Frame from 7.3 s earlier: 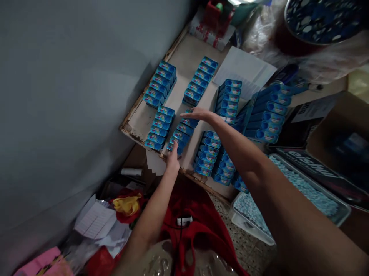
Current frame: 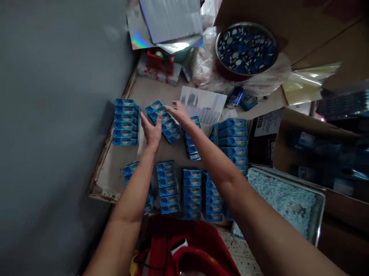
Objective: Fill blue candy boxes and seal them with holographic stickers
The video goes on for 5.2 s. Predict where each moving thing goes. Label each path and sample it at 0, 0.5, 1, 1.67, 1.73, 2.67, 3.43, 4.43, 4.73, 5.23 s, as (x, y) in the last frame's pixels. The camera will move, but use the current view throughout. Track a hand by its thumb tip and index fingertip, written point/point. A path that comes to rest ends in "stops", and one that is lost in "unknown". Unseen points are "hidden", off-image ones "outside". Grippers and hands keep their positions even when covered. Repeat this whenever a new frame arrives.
stack of blue candy boxes: (164, 122) (161, 132) (169, 125) (172, 123) stops
holographic sticker sheet: (203, 106) (203, 106) (201, 81) (190, 201) (185, 205) (206, 227) (213, 228) (233, 245) (229, 240) (233, 243)
left hand: (161, 116)/(142, 107) (159, 123)/(145, 111) (171, 114)/(159, 104) (180, 220)/(176, 188) (179, 218)/(174, 194) (193, 244)/(171, 229) (198, 251)/(186, 234) (236, 234)/(231, 233) (227, 229)/(220, 230) (222, 228)/(212, 231)
right hand: (163, 107)/(167, 104) (170, 106)/(175, 104) (200, 68)/(204, 69) (215, 204)/(213, 190) (211, 212)/(208, 195) (245, 237)/(238, 217) (248, 240)/(243, 224) (238, 228)/(236, 229) (241, 226)/(244, 221) (255, 234)/(248, 224)

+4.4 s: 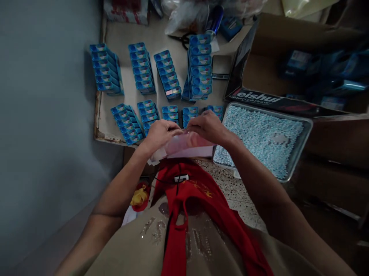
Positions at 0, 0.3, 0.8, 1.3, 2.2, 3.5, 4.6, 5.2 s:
holographic sticker sheet: (186, 145) (185, 144) (185, 142) (182, 144) (202, 144) (199, 138) (189, 136) (189, 136)
holographic sticker strip: hidden hidden hidden hidden hidden (180, 134) (120, 122) (120, 115)
holographic sticker strip: hidden hidden hidden hidden hidden hidden (127, 131) (126, 122)
left hand: (183, 133)/(182, 135) (179, 133)/(176, 137) (175, 132)/(170, 138) (164, 143)/(158, 143) (172, 127)/(171, 129) (174, 122)/(175, 123) (110, 123)/(114, 127) (110, 117)/(114, 120)
right hand: (187, 130)/(188, 133) (191, 130)/(198, 131) (193, 126)/(195, 126) (199, 126)/(202, 130) (219, 117)/(223, 121) (181, 138)/(181, 140) (119, 119)/(125, 122) (121, 112)/(125, 114)

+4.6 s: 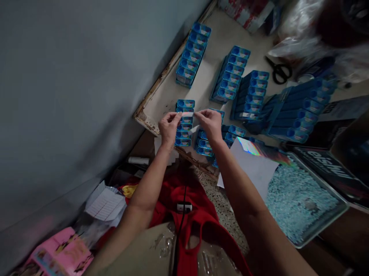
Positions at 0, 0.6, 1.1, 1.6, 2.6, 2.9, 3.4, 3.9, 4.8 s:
holographic sticker sheet: (250, 169) (250, 169) (250, 169) (250, 169) (250, 169) (250, 169) (256, 163) (260, 163) (250, 161)
holographic sticker strip: (187, 114) (181, 104) (184, 103) (185, 100) stops
holographic sticker strip: (195, 129) (185, 116) (187, 112) (178, 114) (181, 109) stops
left hand: (181, 112)/(180, 116) (174, 102)/(174, 106) (171, 107)/(166, 110) (175, 112)/(173, 119) unknown
right hand: (194, 112)/(196, 118) (187, 103)/(188, 106) (188, 98)/(198, 98) (181, 105)/(190, 104) (187, 106)/(194, 104) (209, 113)/(207, 109) (245, 156)/(246, 148) (250, 144)/(247, 135) (249, 153)/(245, 158)

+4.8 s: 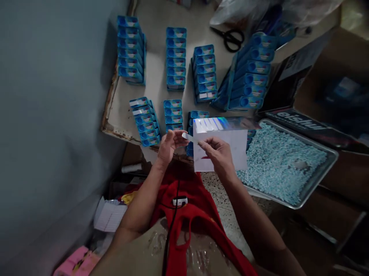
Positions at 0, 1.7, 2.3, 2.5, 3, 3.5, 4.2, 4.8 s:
holographic sticker strip: (189, 137) (142, 124) (143, 121) stops
holographic sticker strip: (205, 157) (149, 131) (139, 138) (139, 135) (141, 132) (145, 128) stops
left hand: (172, 129)/(185, 135) (135, 125)/(130, 127) (134, 137)/(137, 141) (132, 135)/(133, 139) (135, 131)/(136, 135) (136, 128)/(130, 130) (215, 128)/(213, 113) (211, 125)/(211, 127)
right hand: (198, 141)/(201, 146) (144, 120)/(150, 120) (137, 130)/(148, 127) (143, 131)/(150, 127) (147, 128)/(149, 125) (151, 126)/(149, 120) (222, 126)/(225, 130) (221, 128)/(217, 117)

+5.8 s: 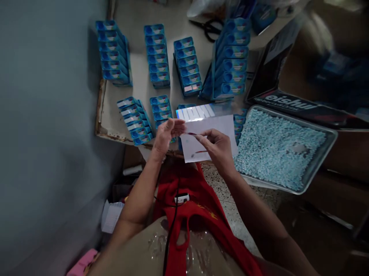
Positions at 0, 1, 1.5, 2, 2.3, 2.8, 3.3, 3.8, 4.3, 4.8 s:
holographic sticker strip: (192, 134) (132, 140) (136, 138) (137, 135) stops
holographic sticker strip: (199, 152) (141, 151) (145, 150) (144, 148) (135, 151) (133, 148) (137, 145) (139, 139) stops
left hand: (174, 116)/(184, 124) (128, 139)/(127, 142) (132, 137)/(131, 140) (126, 145)/(129, 147) (133, 152)/(137, 155) (133, 146)/(132, 150) (136, 144)/(135, 148) (136, 140)/(133, 144) (194, 106)/(188, 101) (210, 118)/(210, 121)
right hand: (196, 134)/(198, 139) (138, 135)/(142, 137) (141, 135)/(147, 135) (140, 133)/(148, 136) (135, 138)/(145, 140) (141, 143)/(145, 141) (143, 141)/(147, 140) (148, 137)/(149, 135) (213, 115)/(215, 118) (225, 126)/(222, 121)

